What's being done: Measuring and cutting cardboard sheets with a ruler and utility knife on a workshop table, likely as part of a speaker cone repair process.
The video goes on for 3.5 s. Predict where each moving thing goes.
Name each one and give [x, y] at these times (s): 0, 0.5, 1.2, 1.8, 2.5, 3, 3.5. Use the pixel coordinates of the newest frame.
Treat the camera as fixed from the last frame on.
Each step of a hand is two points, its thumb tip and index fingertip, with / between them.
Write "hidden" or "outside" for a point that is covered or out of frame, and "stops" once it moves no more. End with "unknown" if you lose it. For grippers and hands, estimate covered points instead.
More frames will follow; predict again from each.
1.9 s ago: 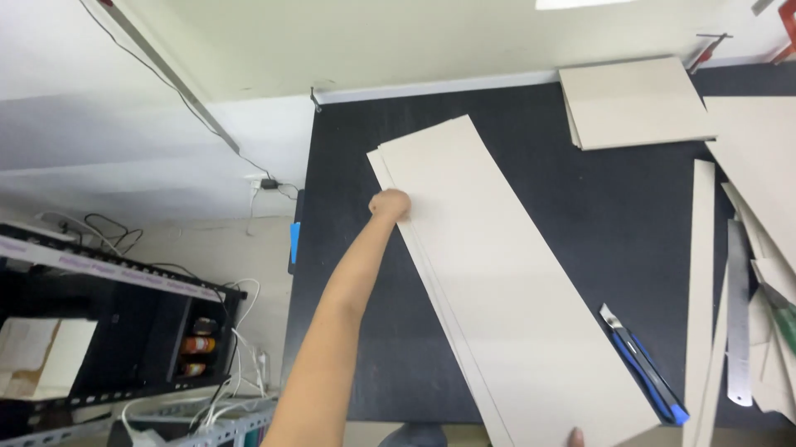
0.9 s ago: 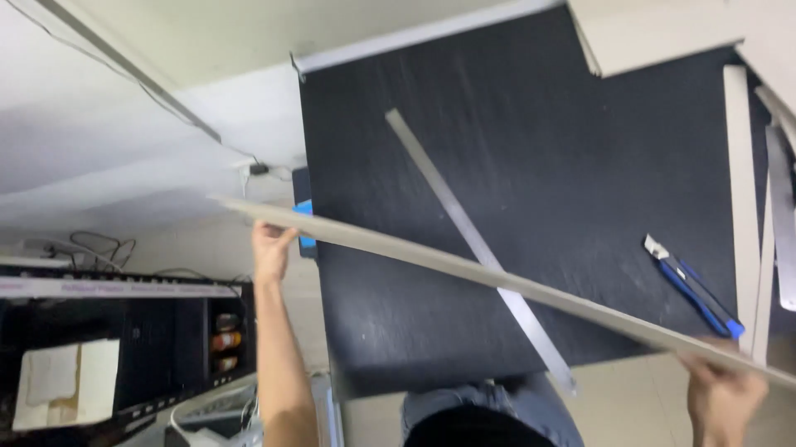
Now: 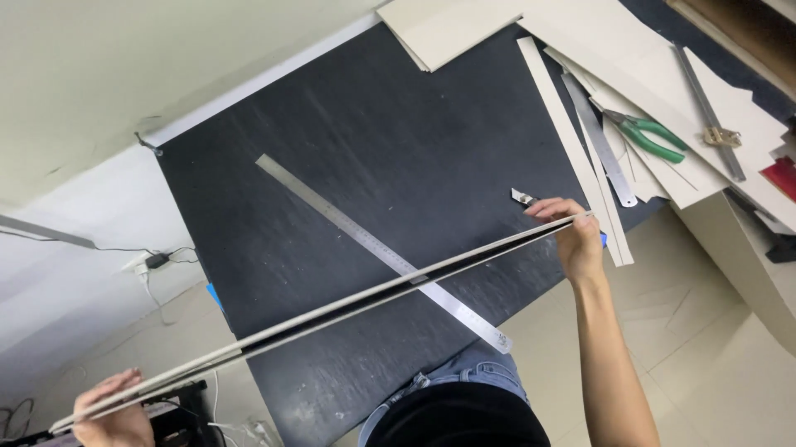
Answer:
long beige cardboard sheet: [342, 315] [357, 226] [354, 214] [364, 210] [353, 217] stops
long beige cardboard sheet: [338, 307] [356, 220] [353, 210] [362, 206] [352, 213] stops
left hand: [80, 417]/[111, 384] [110, 320]/[121, 312] [109, 284]/[133, 288] [113, 281]/[124, 265] [101, 292]/[133, 293] [113, 287]/[133, 290] [110, 283]/[131, 292]
right hand: [576, 216]/[541, 215] [586, 125]/[566, 136] [568, 112]/[549, 124] [566, 104]/[551, 120] [575, 112]/[552, 128] stops

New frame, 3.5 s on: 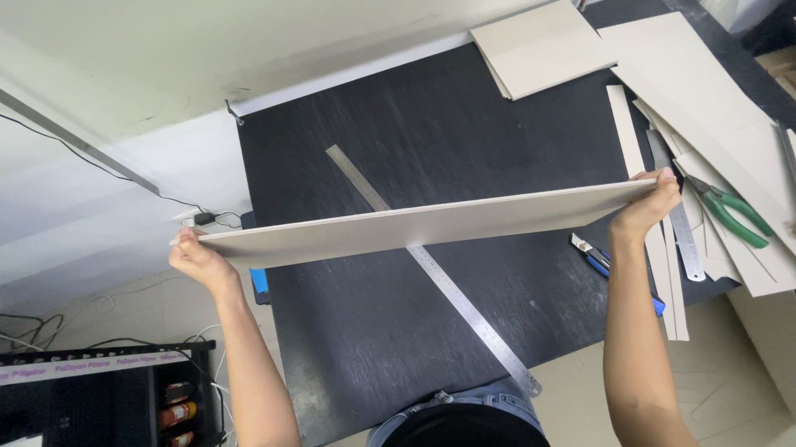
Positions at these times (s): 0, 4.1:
long beige cardboard sheet: [420, 226] [432, 305]
long beige cardboard sheet: [420, 221] [367, 144]
steel ruler with brass stop: [789, 161] [284, 357]
left hand: [182, 236]/[198, 248] [352, 361]/[374, 370]
right hand: [672, 174]/[638, 184] [373, 389]/[398, 389]

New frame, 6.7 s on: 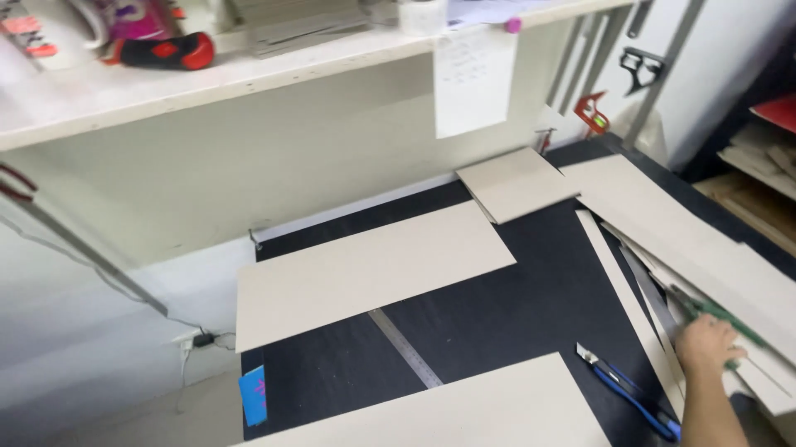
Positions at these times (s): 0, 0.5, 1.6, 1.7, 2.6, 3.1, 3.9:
steel ruler with brass stop: hidden outside [332, 436] [339, 434] [345, 444] outside outside
green-handled pliers: [714, 318] [666, 309] [434, 440] [433, 435] [520, 381] [513, 420] [513, 420]
right hand: [704, 331]/[705, 324] [668, 326]/[661, 323] [475, 446]/outside [473, 434]/[455, 444] [511, 400]/[520, 385] outside/[407, 441] outside

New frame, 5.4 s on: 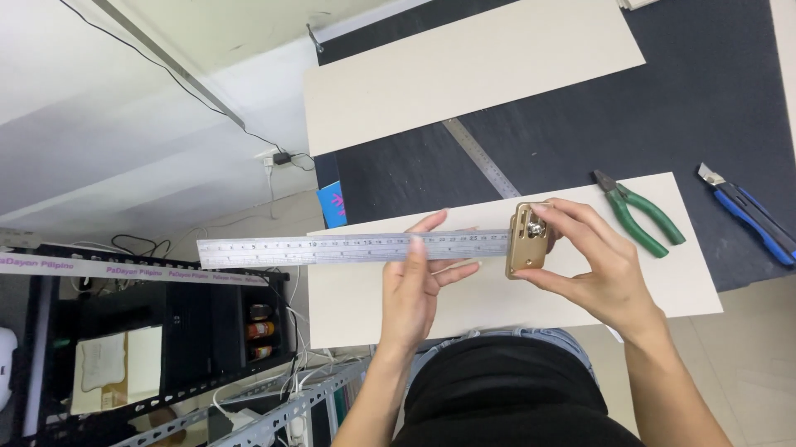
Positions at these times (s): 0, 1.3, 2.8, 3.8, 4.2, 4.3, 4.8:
steel ruler with brass stop: [379, 247] [395, 253] [383, 256] [370, 243] [360, 238] stops
left hand: [424, 242]/[447, 215] [476, 259]/[466, 236] [509, 265]/[446, 230] [483, 256]/[432, 228] [482, 252]/[428, 221] [482, 253]/[427, 220] [487, 263]/[441, 230]
right hand: [520, 273]/[536, 210] [517, 283]/[536, 218] [507, 277]/[522, 222] [479, 237]/[496, 241] [477, 246]/[501, 238] [481, 245]/[500, 242] [481, 241]/[495, 247]

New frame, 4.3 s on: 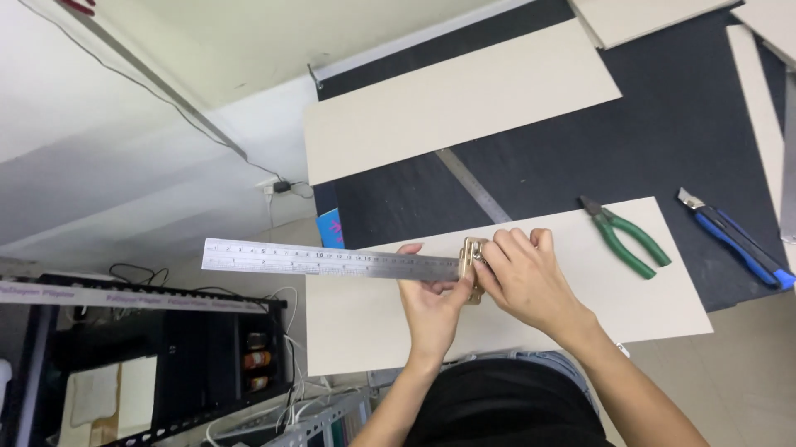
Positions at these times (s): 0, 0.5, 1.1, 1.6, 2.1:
steel ruler with brass stop: [353, 263] [359, 263] [368, 270] [430, 255] [383, 239]
left hand: [472, 276]/[419, 244] [477, 285]/[433, 254] [463, 263]/[424, 250] [477, 272]/[451, 244] [435, 292]/[413, 246]
right hand: [471, 268]/[489, 265] [472, 264]/[485, 270] [510, 247]/[503, 268] [491, 271]/[476, 287] [541, 261]/[538, 254]

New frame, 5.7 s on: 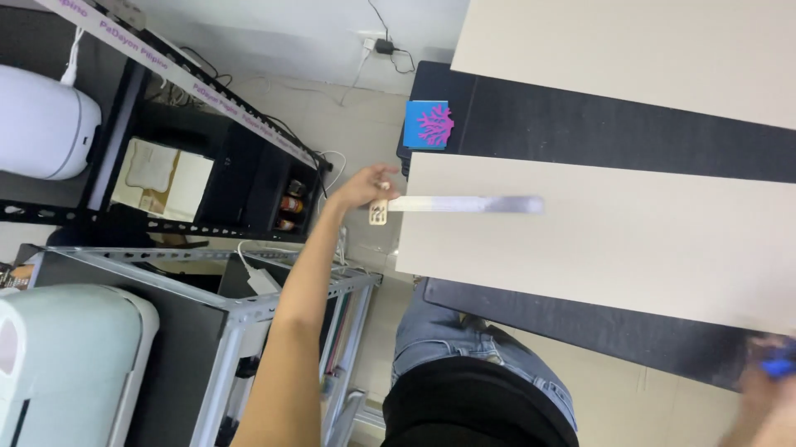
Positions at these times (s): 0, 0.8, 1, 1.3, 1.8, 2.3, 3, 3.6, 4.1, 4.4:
steel ruler with brass stop: [450, 204] [468, 184] [470, 185] [473, 178] [470, 176] [469, 178] [463, 245] [462, 248] [464, 246] [469, 262]
blue and black utility knife: [779, 363] [589, 238] [589, 239] [578, 230] [560, 211] [573, 234] [595, 250] [562, 286] [646, 342] [660, 331]
left hand: [400, 196]/[397, 172] [429, 175]/[434, 144] [427, 175]/[436, 147] [435, 170]/[445, 148] [437, 167]/[442, 156] [434, 167]/[440, 150] [432, 232]/[411, 174] [427, 233]/[410, 193] [440, 233]/[429, 198] [434, 254]/[419, 217]
right hand: [775, 325]/[772, 324] [587, 255]/[587, 250] [588, 255]/[588, 250] [577, 248]/[593, 234] [564, 252]/[574, 220] [575, 260]/[590, 233] [581, 282]/[608, 259] [555, 330]/[562, 295] [599, 338]/[611, 337] [628, 308]/[640, 323]

